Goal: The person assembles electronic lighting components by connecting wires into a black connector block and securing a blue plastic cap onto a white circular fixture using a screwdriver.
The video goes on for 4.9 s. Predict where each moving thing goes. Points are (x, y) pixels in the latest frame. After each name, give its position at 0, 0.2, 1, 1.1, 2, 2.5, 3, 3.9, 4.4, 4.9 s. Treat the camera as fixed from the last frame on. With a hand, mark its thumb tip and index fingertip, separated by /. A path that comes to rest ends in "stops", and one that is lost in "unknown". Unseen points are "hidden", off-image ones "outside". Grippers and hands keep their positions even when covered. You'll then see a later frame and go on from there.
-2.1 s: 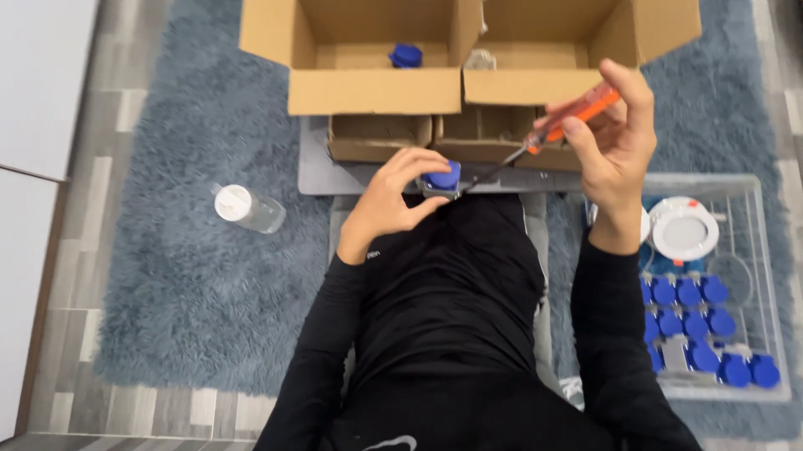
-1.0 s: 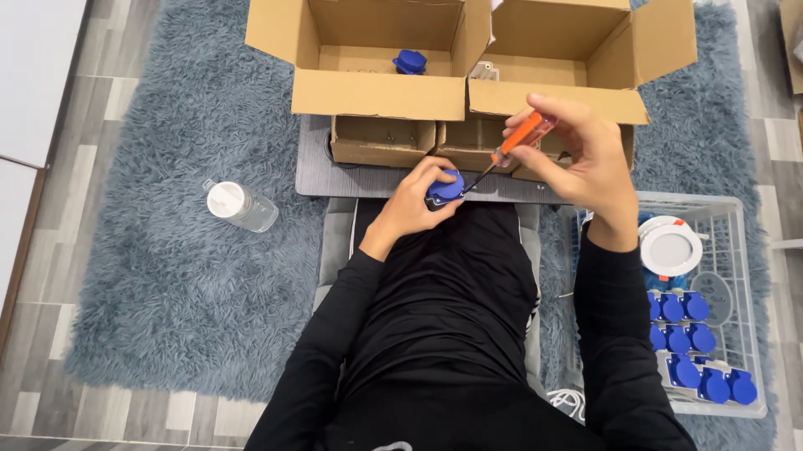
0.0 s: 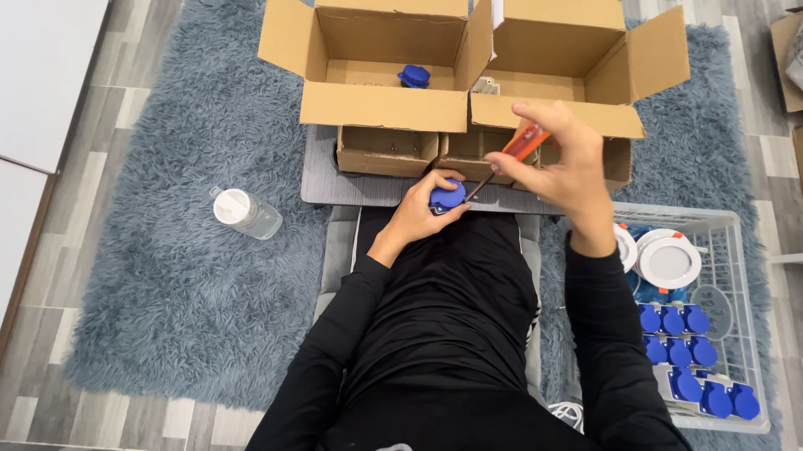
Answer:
orange-handled screwdriver: (507, 158) (505, 161) (505, 161) (506, 160) (503, 167) (501, 162) (502, 165) (498, 164) (497, 166) (426, 263)
right hand: (487, 156)/(513, 106) (485, 158)/(509, 108) (492, 159)/(506, 107) (505, 163)/(503, 104) (506, 174)/(500, 120) (494, 162)/(497, 107) (481, 154)/(499, 116) (487, 169)/(491, 114) (480, 156)/(504, 120) (435, 265)/(417, 237)

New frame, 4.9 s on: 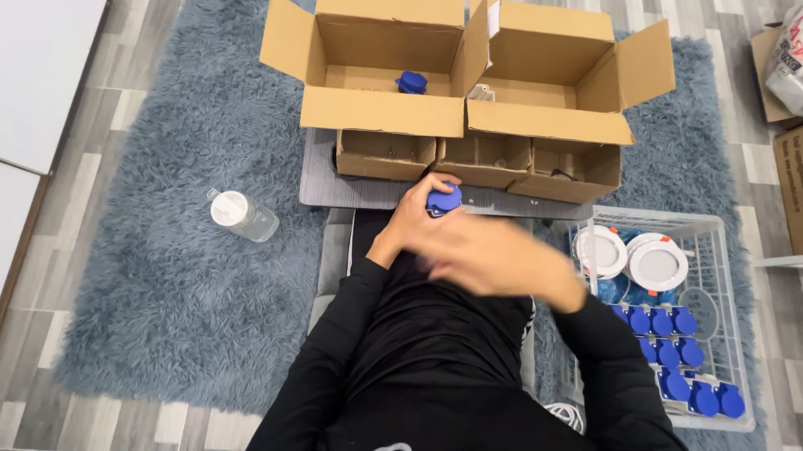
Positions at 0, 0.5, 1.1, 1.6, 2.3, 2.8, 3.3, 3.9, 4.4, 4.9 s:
white socket with blue cap: (444, 200) (445, 206) (450, 212) (470, 237) (459, 251) (461, 248) (455, 251) (463, 249) (459, 253) (464, 249)
left hand: (462, 214)/(448, 194) (461, 223)/(450, 195) (462, 234)/(459, 189) (464, 260)/(468, 216) (448, 261)/(461, 226) (457, 281)/(457, 223) (447, 247)/(457, 229) (459, 272)/(460, 225) (449, 247)/(462, 231) (461, 276)/(464, 227)
right hand: (435, 269)/(417, 241) (394, 298)/(392, 282) (471, 238)/(477, 218) (452, 251)/(471, 215) (461, 272)/(473, 231) (464, 260)/(469, 226) (459, 272)/(462, 237) (467, 265)/(471, 231) (463, 274)/(468, 239) (467, 264)/(474, 229)

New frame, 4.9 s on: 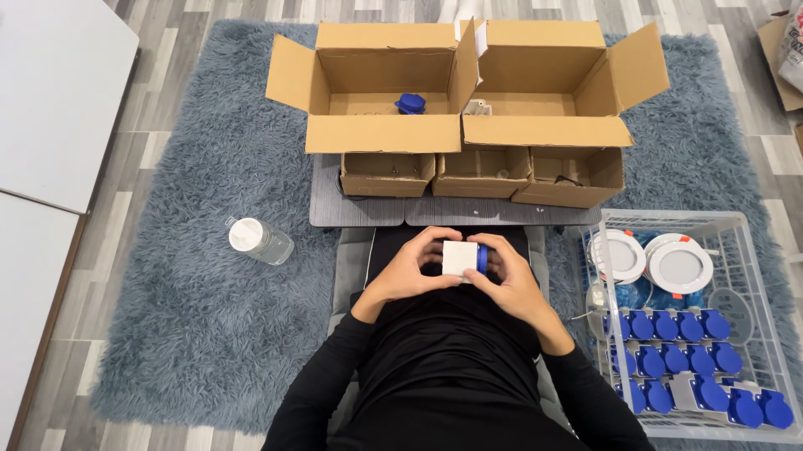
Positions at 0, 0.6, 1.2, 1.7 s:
left hand: (460, 286)/(461, 236) (457, 268)/(459, 238) (460, 273)/(458, 231) (463, 277)/(461, 238)

